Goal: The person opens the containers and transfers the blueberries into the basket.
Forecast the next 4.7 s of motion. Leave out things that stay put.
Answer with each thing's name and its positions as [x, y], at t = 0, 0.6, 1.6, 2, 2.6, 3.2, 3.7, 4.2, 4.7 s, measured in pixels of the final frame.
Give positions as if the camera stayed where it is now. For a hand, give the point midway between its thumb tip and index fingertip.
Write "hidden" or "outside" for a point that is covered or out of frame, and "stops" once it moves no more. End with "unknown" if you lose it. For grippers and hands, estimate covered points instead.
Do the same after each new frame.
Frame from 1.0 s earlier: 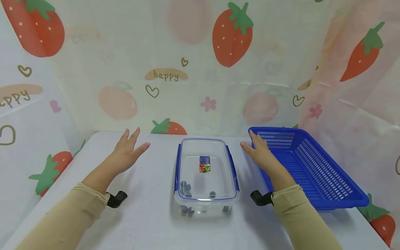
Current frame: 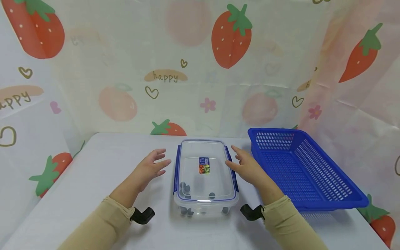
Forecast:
left hand: [169, 153] [177, 160] [178, 161] [178, 161] [174, 164] [173, 171] [173, 164] [180, 164] [180, 164]
right hand: [225, 151] [224, 162] stops

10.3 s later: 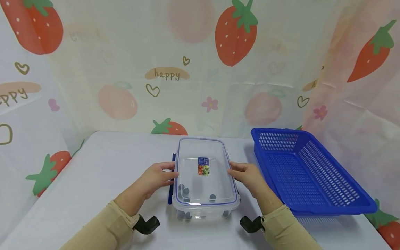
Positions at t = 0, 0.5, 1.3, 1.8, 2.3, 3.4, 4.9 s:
clear plastic lid with blue trim: [204, 169] [204, 169] [205, 167] [204, 166] [206, 165] [207, 165] [191, 146]
left hand: [179, 165] [179, 164] [181, 164] [179, 163] [181, 161] [182, 163] [164, 146]
right hand: [225, 164] [224, 163] [224, 162] [224, 162] [224, 163] [226, 161] [216, 141]

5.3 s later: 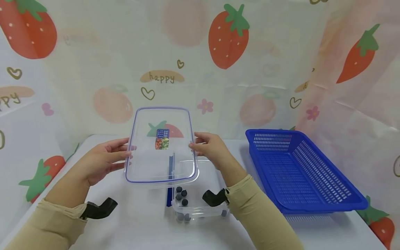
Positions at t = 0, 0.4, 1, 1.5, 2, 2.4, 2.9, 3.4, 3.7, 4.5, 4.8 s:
clear plastic lid with blue trim: [162, 142] [136, 149] [103, 172] [94, 189] [101, 197] [105, 197] stops
left hand: [135, 144] [109, 152] [74, 174] [65, 190] [74, 196] [80, 196] [84, 196] [82, 194] [81, 193] [79, 180] [94, 170]
right hand: [189, 138] [166, 144] [140, 162] [130, 178] [135, 186] [137, 186] [139, 187] [138, 188] [138, 186] [124, 182] [133, 174]

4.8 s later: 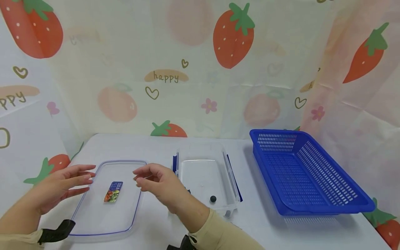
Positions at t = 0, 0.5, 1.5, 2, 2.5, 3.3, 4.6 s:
left hand: [99, 169] [144, 166] [179, 173] stops
right hand: [137, 174] [178, 157] [215, 152] [210, 146] [195, 149] [187, 166] [188, 186]

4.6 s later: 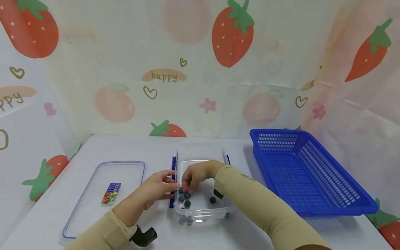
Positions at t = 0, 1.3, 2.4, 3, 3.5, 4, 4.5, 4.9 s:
blueberry: [187, 195] [186, 186] [228, 142] [274, 141] [275, 152] [275, 159] [277, 165] [277, 165]
right hand: [186, 187] [186, 181] [224, 142] [267, 140] [268, 152] [268, 158] [269, 156] [267, 147]

